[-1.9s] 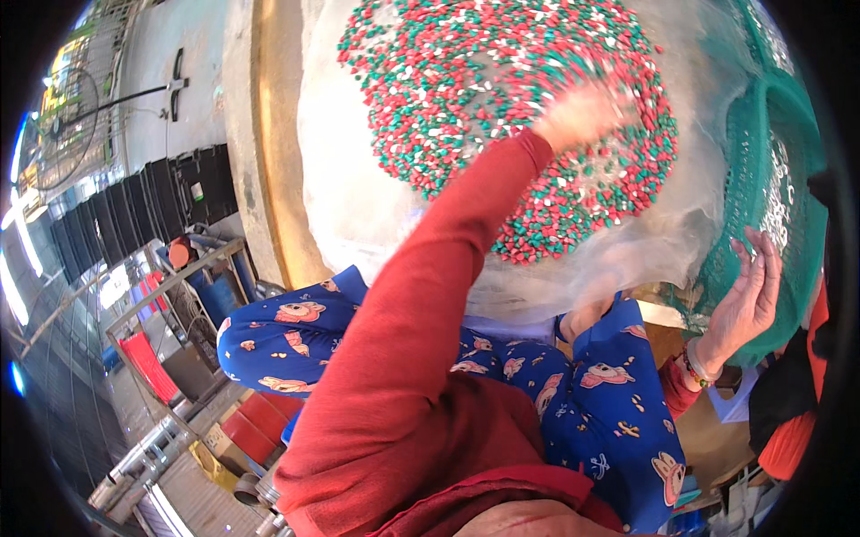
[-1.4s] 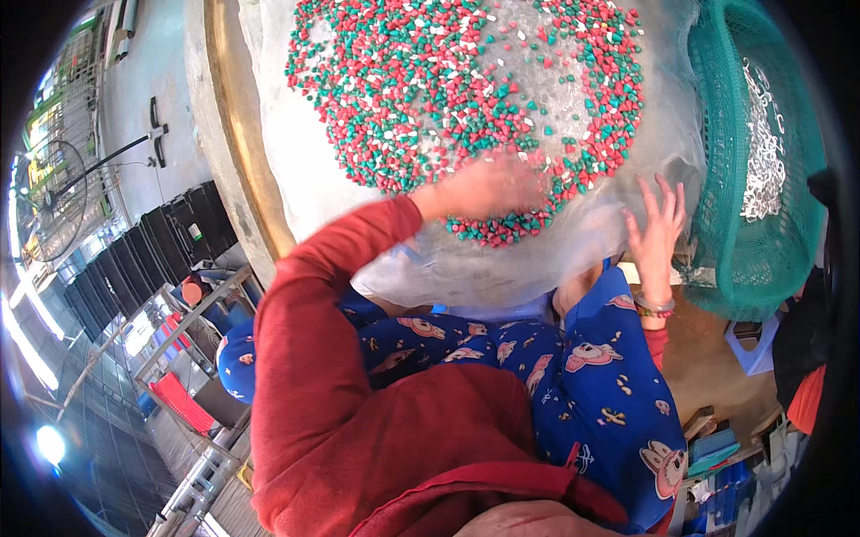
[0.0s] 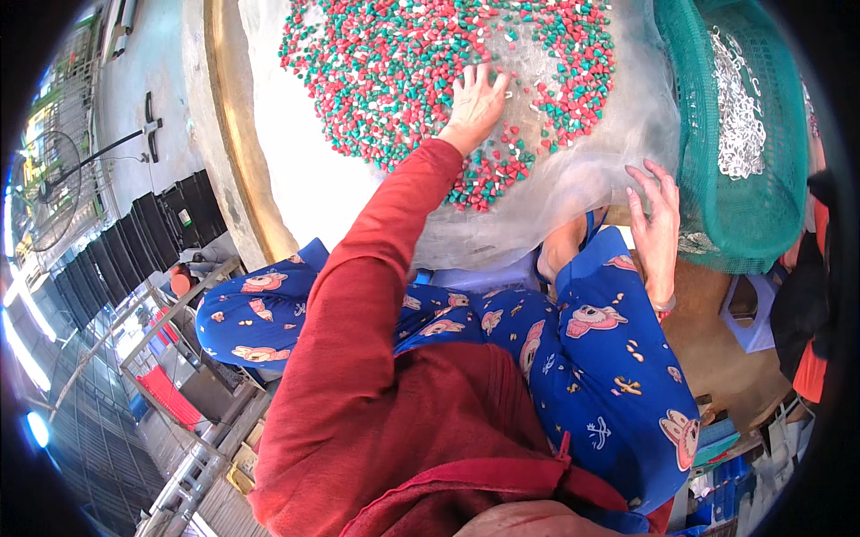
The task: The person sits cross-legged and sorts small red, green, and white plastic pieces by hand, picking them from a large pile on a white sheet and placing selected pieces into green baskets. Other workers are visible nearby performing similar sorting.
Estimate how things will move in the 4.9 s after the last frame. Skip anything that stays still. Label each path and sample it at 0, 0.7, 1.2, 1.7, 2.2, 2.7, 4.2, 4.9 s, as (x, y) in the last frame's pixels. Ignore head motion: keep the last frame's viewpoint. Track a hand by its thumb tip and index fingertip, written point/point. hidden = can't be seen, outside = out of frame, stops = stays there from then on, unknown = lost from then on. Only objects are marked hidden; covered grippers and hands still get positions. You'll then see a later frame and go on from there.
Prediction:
white mesh sheet: (464, 134) (464, 134) (464, 134) (464, 134) (464, 134) (464, 134) (423, 150) (433, 7)
pile of red, green and white plastic pieces: (430, 67) outside (444, 13) (430, 7) (430, 7) (436, 17) (435, 6) outside
left hand: (500, 98)/(507, 82) (619, 81)/(612, 73) (417, 35)/(401, 2) (294, 137)/(270, 139) outside (355, 34)/(350, 29) (151, 109)/(164, 89) (332, 49)/(332, 31)
right hand: (633, 193)/(632, 170) (639, 171)/(645, 150) (635, 123)/(658, 126) (630, 187)/(666, 148) (618, 229)/(633, 195) (638, 212)/(667, 184) unknown

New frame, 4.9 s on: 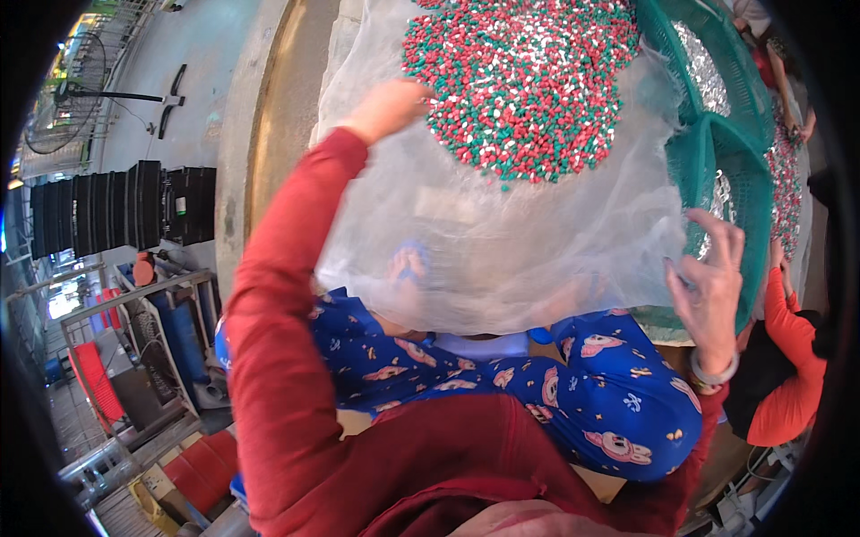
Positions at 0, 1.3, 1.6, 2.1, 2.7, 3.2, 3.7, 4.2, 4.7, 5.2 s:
white mesh sheet: (504, 195) (504, 195) (504, 195) (504, 195) (508, 155) (521, 114) (527, 104) (529, 84) (506, 191) (500, 163)
green basket with net liner and metal parts: (701, 67) (701, 67) (701, 67) (701, 67) (701, 67) (701, 67) (698, 61) (715, 78) (710, 73) (710, 73)
left hand: (427, 110)/(430, 94) (778, 323)/(779, 323) (741, 286)/(774, 265) (599, 227)/(640, 210) (592, 233)/(582, 232) (489, 77)/(514, 88) (494, 82)/(521, 92) (422, 47)/(444, 27) (614, 287)/(612, 270) (332, 168)/(290, 164)
right hand: (681, 278)/(692, 283) (591, 284)/(578, 288) (548, 297)/(524, 290) (535, 313)/(536, 308) (709, 177)/(709, 163) (695, 160)/(695, 126) (657, 100)/(671, 68) (704, 139)/(714, 115) (674, 229)/(642, 213) (632, 270)/(642, 231)

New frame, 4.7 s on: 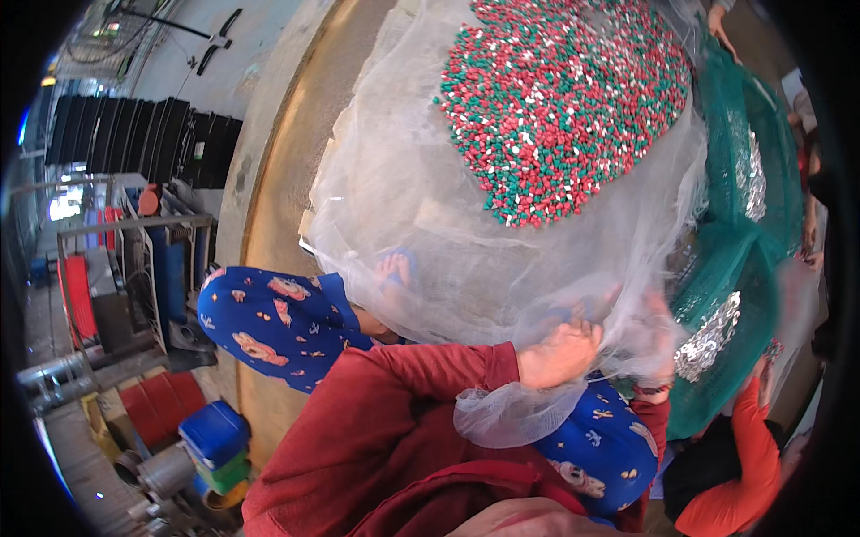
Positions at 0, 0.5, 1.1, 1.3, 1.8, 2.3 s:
white mesh sheet: (504, 235) (512, 199) (500, 186) (498, 166) (533, 249) (630, 200)
pile of red, green and white plastic pieces: (558, 107) (558, 107) (558, 107) (574, 81) (580, 133) (657, 51)
left hand: (583, 351)/(586, 334) (351, 155)/(312, 140) (374, 185)/(374, 186) (398, 198)/(391, 219) (414, 225)/(419, 228) outside
right hand: (657, 315)/(632, 288) (609, 335)/(630, 301) (619, 273)/(615, 247) (575, 223)/(569, 202) (625, 337)/(620, 327) (700, 296)/(710, 272)

